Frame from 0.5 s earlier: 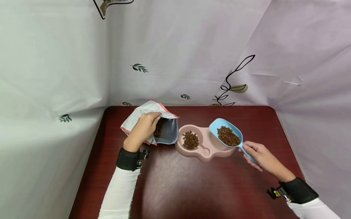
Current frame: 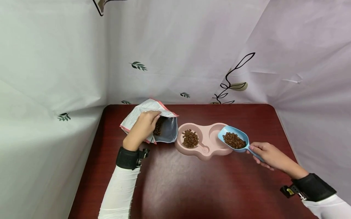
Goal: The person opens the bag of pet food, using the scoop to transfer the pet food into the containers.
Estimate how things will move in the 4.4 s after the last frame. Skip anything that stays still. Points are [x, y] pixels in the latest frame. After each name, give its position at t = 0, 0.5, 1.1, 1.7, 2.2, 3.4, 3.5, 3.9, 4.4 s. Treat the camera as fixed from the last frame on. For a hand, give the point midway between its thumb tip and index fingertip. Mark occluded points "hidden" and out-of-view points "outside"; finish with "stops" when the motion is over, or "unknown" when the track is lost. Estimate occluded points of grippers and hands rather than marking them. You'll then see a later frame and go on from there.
light blue plastic scoop: [236, 141] [238, 141] [238, 141] [236, 138] [236, 138] [245, 120] [248, 119] [251, 123] [248, 133]
right hand: [251, 152] [253, 151] [253, 151] [250, 148] [249, 149] [258, 134] [259, 133] [257, 137] [251, 145]

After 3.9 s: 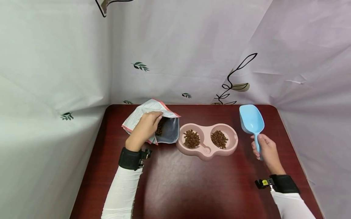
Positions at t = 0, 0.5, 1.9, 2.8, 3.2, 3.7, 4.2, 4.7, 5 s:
light blue plastic scoop: [253, 123] [249, 133] [247, 136] stops
right hand: [259, 138] [253, 146] [249, 147] [262, 153] [265, 144] [215, 133] [180, 136] [173, 137] [173, 139]

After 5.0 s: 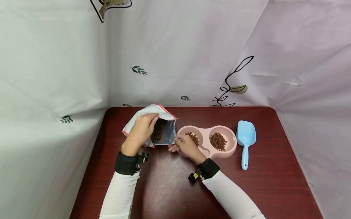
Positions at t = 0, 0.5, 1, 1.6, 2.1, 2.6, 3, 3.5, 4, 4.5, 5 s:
red and white pet food bag: [151, 127] [154, 132] [154, 133] [151, 139] [145, 148] [147, 154] [158, 158] [174, 156] [175, 153] stops
left hand: [159, 117] [154, 118] [147, 141] [139, 148] [127, 154] [126, 148] [138, 141] [151, 137] [153, 136] [152, 132] [151, 129]
right hand: [172, 141] [173, 144] [172, 144] [177, 130] [163, 137] [167, 150] [179, 154] [198, 145] [200, 137] [201, 135] [203, 134]

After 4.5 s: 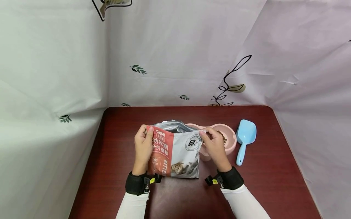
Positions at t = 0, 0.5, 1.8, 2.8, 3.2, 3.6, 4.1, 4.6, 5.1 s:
left hand: [152, 130] [151, 128] [160, 127] [164, 126] [163, 127] [164, 128] [168, 130] [172, 130] [174, 133]
right hand: [201, 134] [203, 133] [196, 130] [191, 131] [194, 131] [192, 130] [193, 131] stops

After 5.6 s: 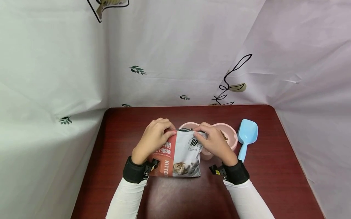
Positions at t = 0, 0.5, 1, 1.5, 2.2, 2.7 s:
right hand: [194, 133] [190, 134] [184, 133] [182, 132] [179, 135] [185, 139]

